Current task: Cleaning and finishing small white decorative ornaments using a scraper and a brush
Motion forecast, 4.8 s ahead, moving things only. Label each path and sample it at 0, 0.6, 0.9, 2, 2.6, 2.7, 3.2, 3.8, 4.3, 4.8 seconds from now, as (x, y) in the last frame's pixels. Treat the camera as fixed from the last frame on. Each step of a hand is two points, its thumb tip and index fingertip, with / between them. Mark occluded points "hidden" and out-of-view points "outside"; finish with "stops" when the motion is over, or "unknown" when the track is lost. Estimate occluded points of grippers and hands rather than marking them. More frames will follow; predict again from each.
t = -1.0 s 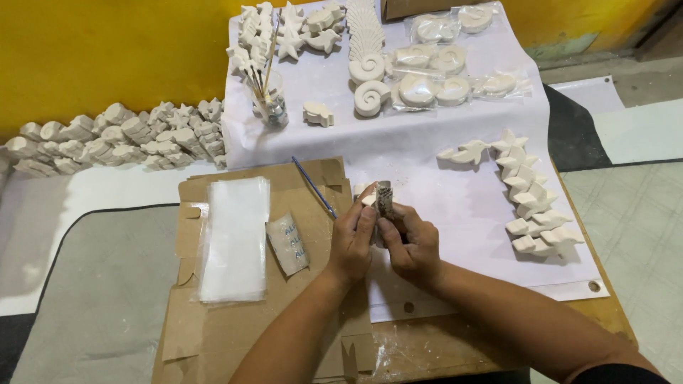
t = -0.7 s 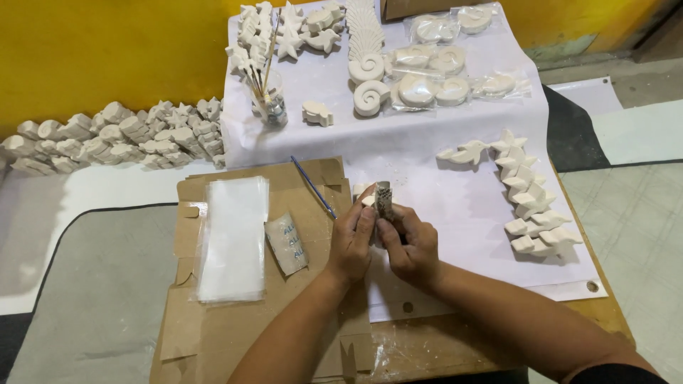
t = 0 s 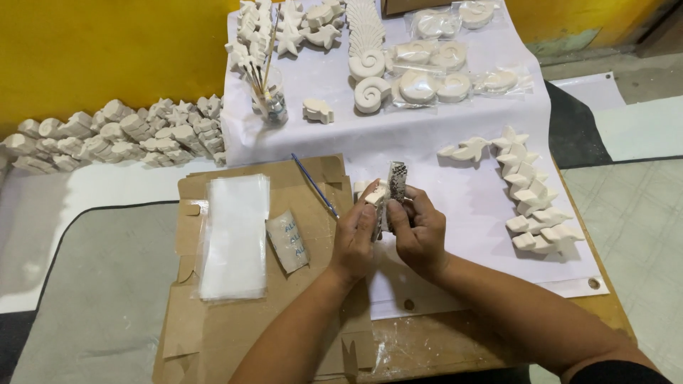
rolled gray sandpaper: (397, 181) (400, 181) (399, 179) (389, 193) (387, 195) (384, 199) (392, 188) (392, 195) (396, 188) (390, 200)
left hand: (364, 212)/(378, 187) (370, 216)/(382, 192) (366, 213)/(379, 189) (370, 211)/(391, 218) (370, 208)/(391, 228) (368, 206)/(391, 221) (372, 210)/(390, 194) (370, 211)/(383, 184) stops
right hand: (391, 201)/(389, 190) (392, 200)/(390, 191) (392, 196)/(391, 188) (384, 212)/(379, 205) (385, 213)/(379, 207) (383, 221)/(378, 212) (390, 206)/(385, 198) (386, 213)/(383, 208) (391, 205)/(387, 201) (385, 216)/(379, 213)

